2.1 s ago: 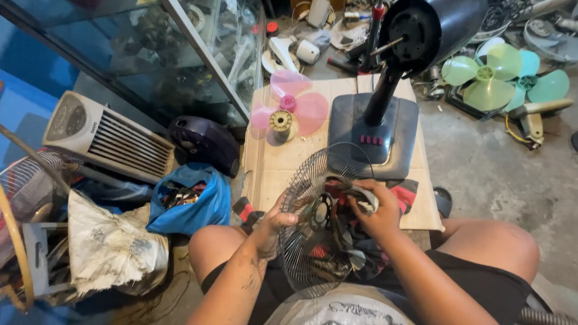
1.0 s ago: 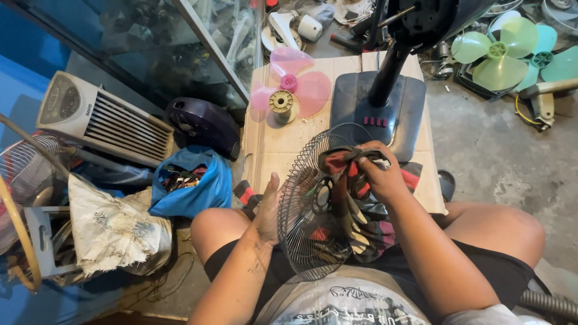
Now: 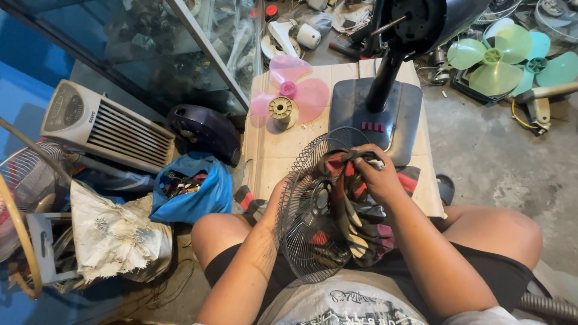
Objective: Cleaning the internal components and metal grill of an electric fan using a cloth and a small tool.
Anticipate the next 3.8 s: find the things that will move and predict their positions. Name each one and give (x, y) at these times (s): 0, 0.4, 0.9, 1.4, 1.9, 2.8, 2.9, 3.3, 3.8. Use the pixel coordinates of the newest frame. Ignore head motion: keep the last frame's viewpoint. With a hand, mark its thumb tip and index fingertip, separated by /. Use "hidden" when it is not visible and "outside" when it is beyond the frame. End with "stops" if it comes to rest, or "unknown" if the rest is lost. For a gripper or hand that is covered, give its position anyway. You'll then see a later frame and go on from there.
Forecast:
red, grey and black striped cloth: (361, 203) (360, 204) (359, 205) (357, 205) (349, 216) stops
left hand: (309, 181)/(316, 174) (318, 172)/(313, 170) (310, 179)/(314, 178) (309, 181)/(310, 174) (270, 202)/(303, 160) (312, 203)/(308, 160) (310, 199)/(307, 158) (306, 201)/(306, 157) (311, 201)/(309, 157)
right hand: (354, 162)/(354, 154) (347, 168)/(353, 158) (345, 176)/(347, 161) (333, 180)/(337, 163) (324, 204)/(324, 183) (320, 168)/(325, 155) (325, 181)/(322, 162) (317, 164)/(326, 155) (317, 170)/(329, 163)

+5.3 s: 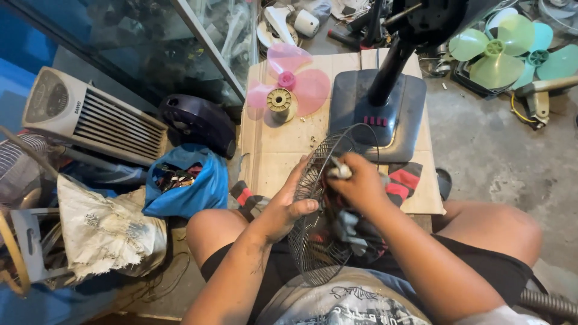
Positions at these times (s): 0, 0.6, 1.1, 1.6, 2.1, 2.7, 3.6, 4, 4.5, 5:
red, grey and black striped cloth: (354, 215) (357, 211) (355, 202) (359, 209) (377, 208) (376, 204) stops
left hand: (320, 205)/(312, 156) (315, 198)/(314, 152) (306, 193)/(308, 153) (303, 202)/(308, 165) (293, 190)/(306, 175) (292, 182)/(291, 194) (265, 176)/(314, 159) (279, 165)/(319, 156) (310, 173)/(334, 178) (312, 213)/(325, 218)
right hand: (328, 181)/(337, 170) (353, 195)/(368, 191) (342, 218)/(348, 200) (350, 211)/(354, 190) (389, 183)/(399, 172) stops

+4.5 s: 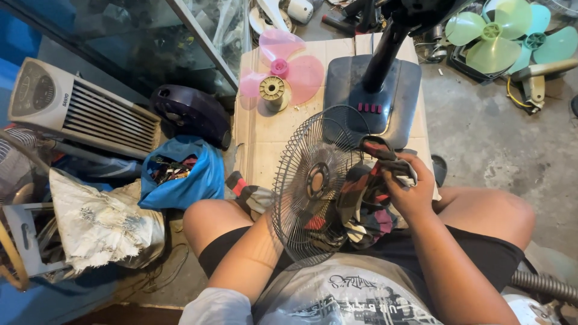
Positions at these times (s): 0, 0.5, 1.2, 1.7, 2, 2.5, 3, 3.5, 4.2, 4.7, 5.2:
red, grey and black striped cloth: (368, 191) (366, 191) (364, 191) (363, 192) (360, 199) (358, 198) (355, 194) (352, 196) stops
left hand: (299, 161)/(322, 165) (302, 202)/(316, 206) (296, 210)/(303, 192) (276, 183)/(282, 187) (300, 176)/(295, 158) (299, 178)/(293, 149) (275, 156)/(299, 149) (292, 160)/(308, 154) (306, 161)/(310, 161) stops
right hand: (380, 171)/(390, 159) (379, 170)/(390, 158) (377, 169)/(386, 159) (376, 171)/(385, 160) (367, 176)/(373, 159) (346, 168)/(349, 149) (343, 170)/(344, 150) (344, 172)/(343, 159) (339, 178)/(340, 160) (341, 175)/(343, 158) (337, 174)/(338, 159)

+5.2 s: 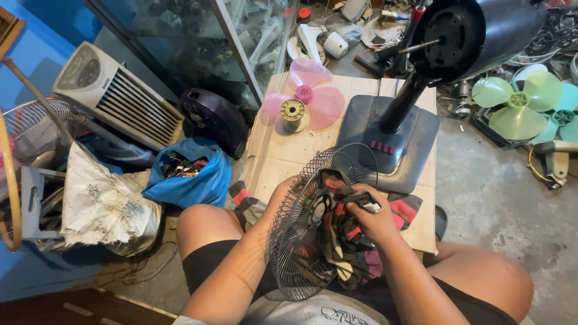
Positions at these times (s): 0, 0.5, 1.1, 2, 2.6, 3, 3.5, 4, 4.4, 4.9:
black wire fan grill: (316, 218) (316, 220) (315, 223) (310, 223) (308, 224) (307, 225) (311, 223) (317, 214) (327, 207) (323, 212)
red, grey and black striped cloth: (352, 230) (349, 229) (346, 229) (338, 241) (337, 241) (336, 239) (338, 239) (340, 235) (353, 231) (344, 237)
left hand: (317, 184)/(322, 185) (302, 176)/(313, 188) (306, 174)/(307, 169) (292, 227)/(301, 170) (294, 232)/(303, 173) (298, 236)/(306, 174) (295, 231)/(299, 173) (295, 222)/(302, 169) (304, 216)/(312, 163) (297, 204)/(299, 164)
right hand: (344, 205)/(347, 191) (343, 200)/(347, 182) (346, 203)/(357, 174) (316, 207)/(320, 185) (321, 197)/(322, 182) (327, 188)/(332, 175) (322, 196)/(326, 178) (322, 196)/(322, 176) (353, 204)/(360, 195) (324, 214)/(326, 185)

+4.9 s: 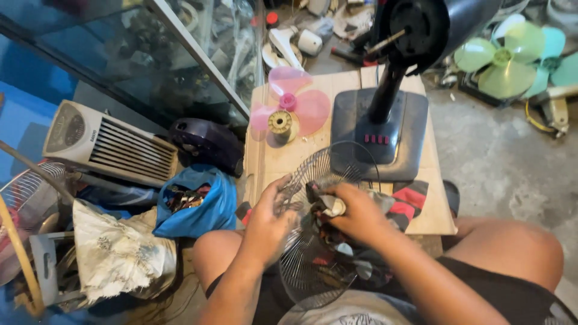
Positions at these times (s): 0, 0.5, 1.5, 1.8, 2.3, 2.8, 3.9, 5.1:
black wire fan grill: (325, 222) (310, 225) (311, 211) (310, 211) (310, 210) (308, 215) (309, 213) (320, 218)
red, grey and black striped cloth: (352, 240) (354, 220) (362, 210) (350, 224) (352, 232) (347, 231) (347, 228) (351, 235)
left hand: (298, 221)/(292, 180) (281, 263)/(267, 224) (282, 237)/(271, 192) (278, 236)/(268, 190) (276, 231)/(263, 187) (282, 236)/(270, 189) (287, 231)/(271, 187) (280, 205)/(288, 203)
right hand: (328, 221)/(324, 192) (322, 228)/(307, 205) (321, 224)/(315, 208) (327, 223)/(335, 207) (347, 212)/(357, 195) (336, 210)/(345, 195) (334, 209)/(342, 196) (331, 222)/(332, 205)

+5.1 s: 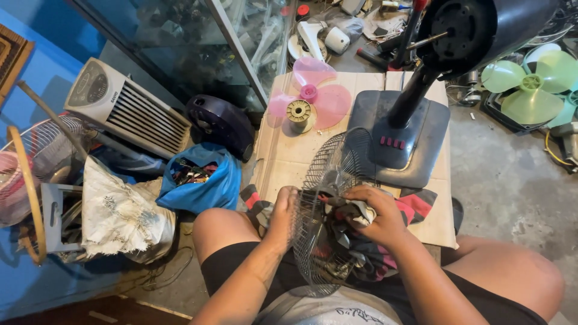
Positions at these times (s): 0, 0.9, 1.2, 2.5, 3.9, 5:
black wire fan grill: (330, 210) (341, 198) (351, 200) (344, 195) (337, 196) (337, 206)
red, grey and black striped cloth: (361, 230) (364, 214) (385, 207) (372, 229) (372, 225) (363, 227)
left hand: (292, 192)/(300, 191) (319, 227)/(303, 166) (326, 229)/(321, 168) (320, 210)/(308, 158) (310, 215)/(300, 161) (292, 186)/(295, 164)
right hand: (343, 214)/(346, 198) (342, 222)/(334, 192) (337, 197)/(334, 180) (347, 214)/(343, 200) (365, 199)/(375, 187) (350, 195)/(354, 183)

